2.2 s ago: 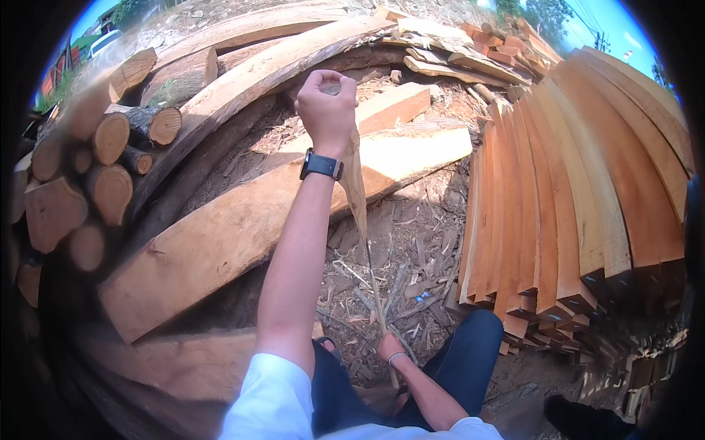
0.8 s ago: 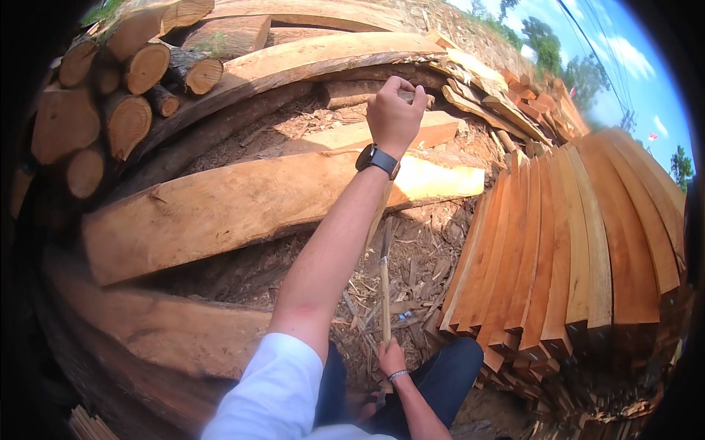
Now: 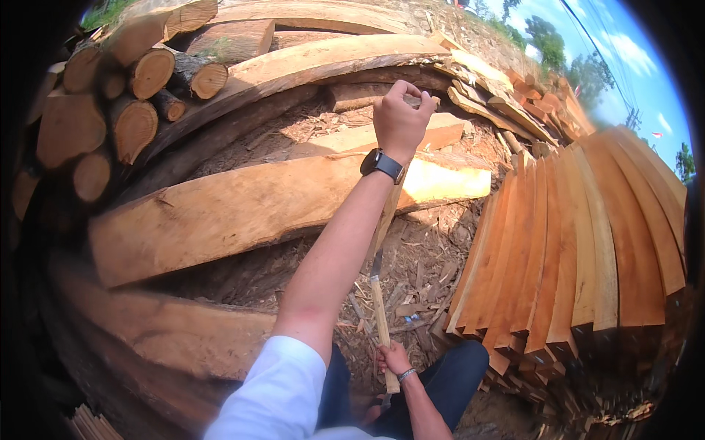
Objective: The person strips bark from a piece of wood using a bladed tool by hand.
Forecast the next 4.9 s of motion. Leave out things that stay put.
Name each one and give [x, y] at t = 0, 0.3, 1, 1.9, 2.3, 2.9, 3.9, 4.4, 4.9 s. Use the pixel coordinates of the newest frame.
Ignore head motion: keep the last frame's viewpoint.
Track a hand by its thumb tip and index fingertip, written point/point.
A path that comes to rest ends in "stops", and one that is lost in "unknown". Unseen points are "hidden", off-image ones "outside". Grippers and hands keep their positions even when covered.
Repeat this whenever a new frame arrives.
tapered piece of wood: [394, 194] [408, 192] [401, 192] [398, 185] [401, 189] [408, 192] stops
long wooden-handled knife: [379, 308] [392, 297] [376, 316] [395, 297] [376, 308] [381, 308] [376, 314] [388, 300] [375, 314]
left hand: [425, 93]/[417, 97] [445, 99]/[436, 103] [434, 98]/[426, 103] [422, 94]/[414, 99] [428, 96]/[420, 101] [440, 102]/[432, 104] stops
right hand: [377, 346]/[378, 348] [393, 339]/[399, 339] [370, 356]/[371, 359] [381, 344]/[389, 342] [373, 352]/[380, 351] [378, 347]/[385, 349] [372, 352]/[376, 354] [385, 340]/[387, 344] [370, 352]/[377, 355]

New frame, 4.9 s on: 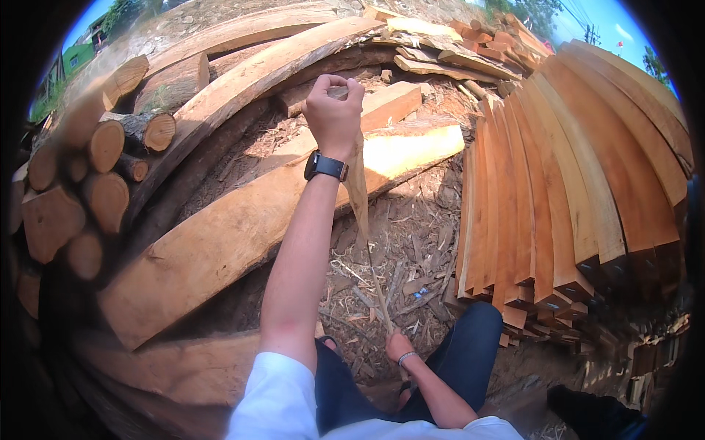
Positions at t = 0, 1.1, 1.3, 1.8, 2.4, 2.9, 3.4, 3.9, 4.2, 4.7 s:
tapered piece of wood: [355, 176] [352, 167] [347, 165] [365, 166] [369, 170] [368, 167] [378, 166] [366, 167] [362, 167] [372, 168]
long wooden-handled knife: [381, 299] [377, 312] [393, 294] [387, 300] [403, 259] [383, 293] [392, 301] [386, 295] [400, 250] [387, 297]
left hand: [352, 80]/[347, 87] [339, 80]/[336, 89] [333, 79]/[330, 88] [361, 79]/[356, 86] [372, 81]/[366, 88] [368, 79]/[364, 86] [378, 76]/[371, 83] [363, 79]/[358, 85] [357, 80]/[353, 87] [370, 80]/[363, 86]
right hand: [386, 338]/[394, 338] [386, 348]/[389, 343] [395, 332]/[403, 329] [392, 342]/[398, 335] [396, 313]/[400, 312] [383, 334]/[386, 332] [397, 332]/[403, 329] [388, 324]/[389, 329] [398, 312]/[408, 306] [387, 326]/[386, 332]

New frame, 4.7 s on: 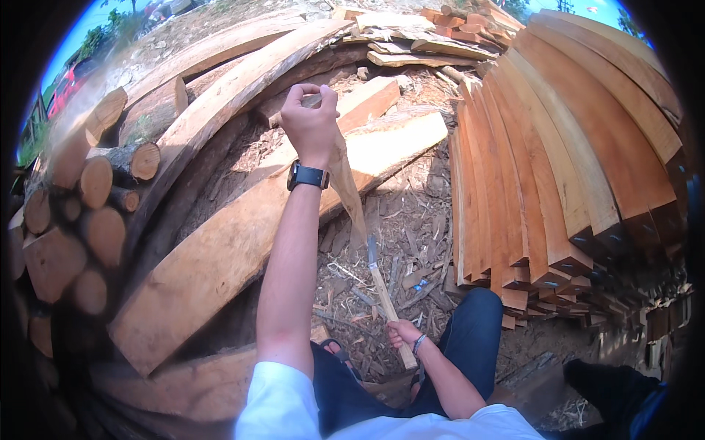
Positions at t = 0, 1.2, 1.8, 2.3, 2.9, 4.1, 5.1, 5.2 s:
tapered piece of wood: [342, 172] [335, 171] [326, 176] [327, 177] [321, 177] [321, 181] [322, 176] [310, 179]
long wooden-handled knife: [384, 295] [390, 277] [382, 299] [376, 294] [374, 286] [379, 235] [374, 295] [366, 295]
left hand: [326, 86]/[322, 93] [318, 87]/[316, 94] [308, 93]/[305, 100] [312, 85]/[308, 91] [299, 85]/[302, 98] [294, 81]/[306, 98] [291, 81]/[301, 96] [277, 86]/[288, 100]
right hand: [387, 323]/[388, 329] [393, 312]/[392, 316] [390, 328]/[394, 331] [388, 324]/[391, 330] [386, 322]/[392, 324] [379, 295]/[383, 299] [384, 328]/[389, 327] [376, 325]/[380, 327]

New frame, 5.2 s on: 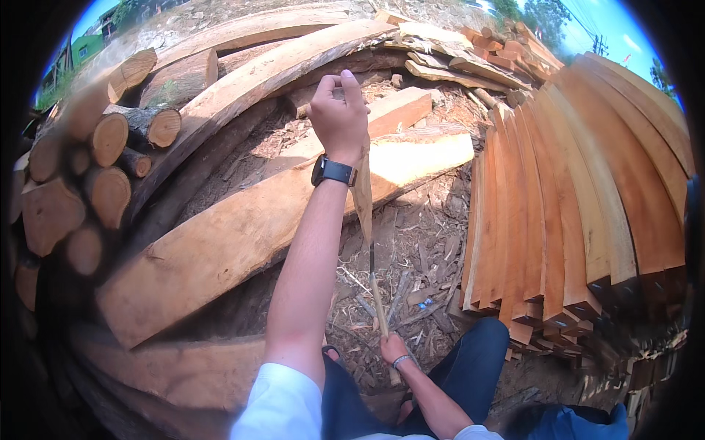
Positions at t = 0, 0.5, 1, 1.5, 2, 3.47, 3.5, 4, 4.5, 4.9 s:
tapered piece of wood: [361, 178] [374, 179] [369, 176] [379, 176] [381, 172] [363, 181] [361, 183] [366, 181] [371, 183] [372, 184]
long wooden-handled knife: [378, 305] [425, 242] [403, 287] [389, 313] [404, 296] [398, 305] [397, 306] [398, 300] [397, 309] [401, 300]
left hand: [348, 71]/[354, 88] [366, 70]/[370, 87] [356, 71]/[360, 86] [372, 71]/[374, 89] [367, 76]/[365, 90] [354, 67]/[361, 79] [349, 67]/[355, 79] [364, 76]/[371, 90] [375, 78]/[381, 93] [378, 75]/[383, 94]
right hand: [382, 337]/[385, 340] [411, 295]/[410, 301] [397, 325]/[399, 329] [390, 342]/[395, 347] [400, 327]/[400, 329] [402, 342]/[409, 341] [402, 342]/[408, 341] [402, 337]/[409, 338] [401, 341]/[407, 343] [405, 336]/[413, 336]

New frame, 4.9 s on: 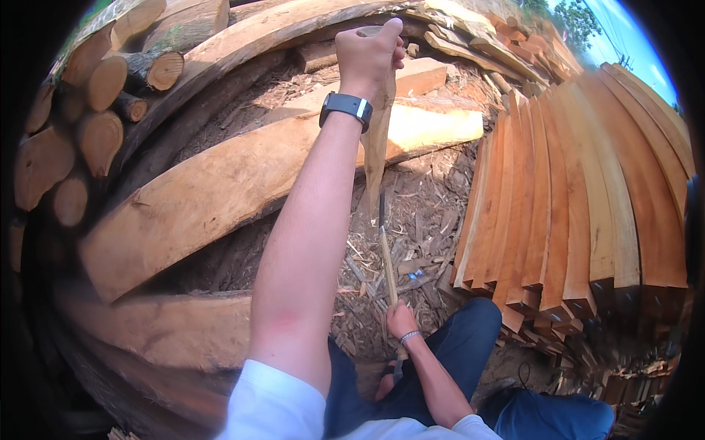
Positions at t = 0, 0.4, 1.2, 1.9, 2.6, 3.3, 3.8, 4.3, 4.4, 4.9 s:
tapered piece of wood: [377, 134] [390, 136] [396, 143] [386, 134] [382, 137] [386, 140] [389, 139] [380, 144] [400, 141] [389, 142]
long wooden-handled knife: [389, 267] [382, 280] [385, 275] [383, 258] [388, 260] [380, 278] [387, 277] [373, 276] [383, 276] [384, 272]
left hand: [400, 22]/[402, 41] [420, 28]/[420, 49] [428, 30]/[429, 52] [420, 28]/[419, 53] [412, 27]/[412, 47] [415, 25]/[415, 47] [420, 28]/[419, 50] [411, 30]/[412, 51] [435, 29]/[434, 50] [425, 31]/[423, 51]
right hand: [390, 305]/[397, 306] [379, 318]/[389, 317] [387, 301]/[382, 308] [381, 299]/[384, 306] [385, 297]/[388, 303] [384, 311]/[390, 315] [384, 310]/[390, 313] [376, 309]/[380, 317] [383, 309]/[385, 315] [384, 307]/[389, 312]

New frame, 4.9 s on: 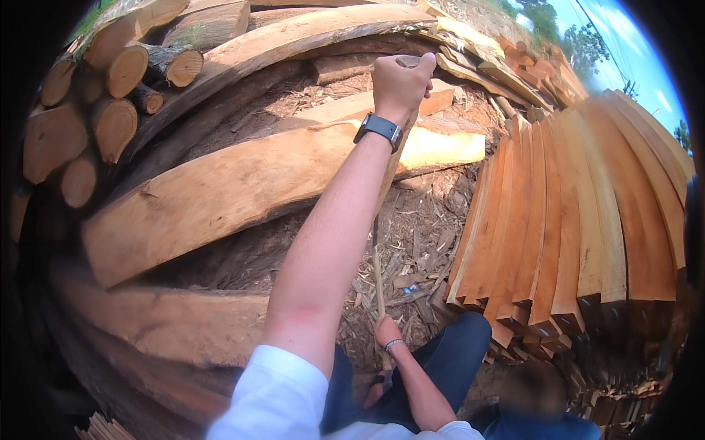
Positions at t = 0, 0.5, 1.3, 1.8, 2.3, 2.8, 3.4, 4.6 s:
tapered piece of wood: [393, 159] [382, 155] [375, 152] [372, 157] [381, 160] [392, 150] [393, 138] [364, 151]
long wooden-handled knife: [379, 284] [389, 286] [398, 251] [397, 257] [377, 290] [376, 281] [377, 275] [367, 285]
left hand: [433, 59]/[430, 77] [413, 50]/[414, 69] [398, 49]/[398, 68] [383, 45]/[384, 67] [384, 46]/[386, 66] [426, 58]/[425, 76] [413, 54]/[412, 74] [340, 46]/[344, 66]
right hand: [377, 317]/[381, 322] [391, 303]/[383, 309] [382, 305]/[387, 308] [379, 310]/[385, 311] [376, 326]/[384, 326] [371, 317]/[375, 322] [371, 316]/[376, 319] [362, 317]/[366, 319]

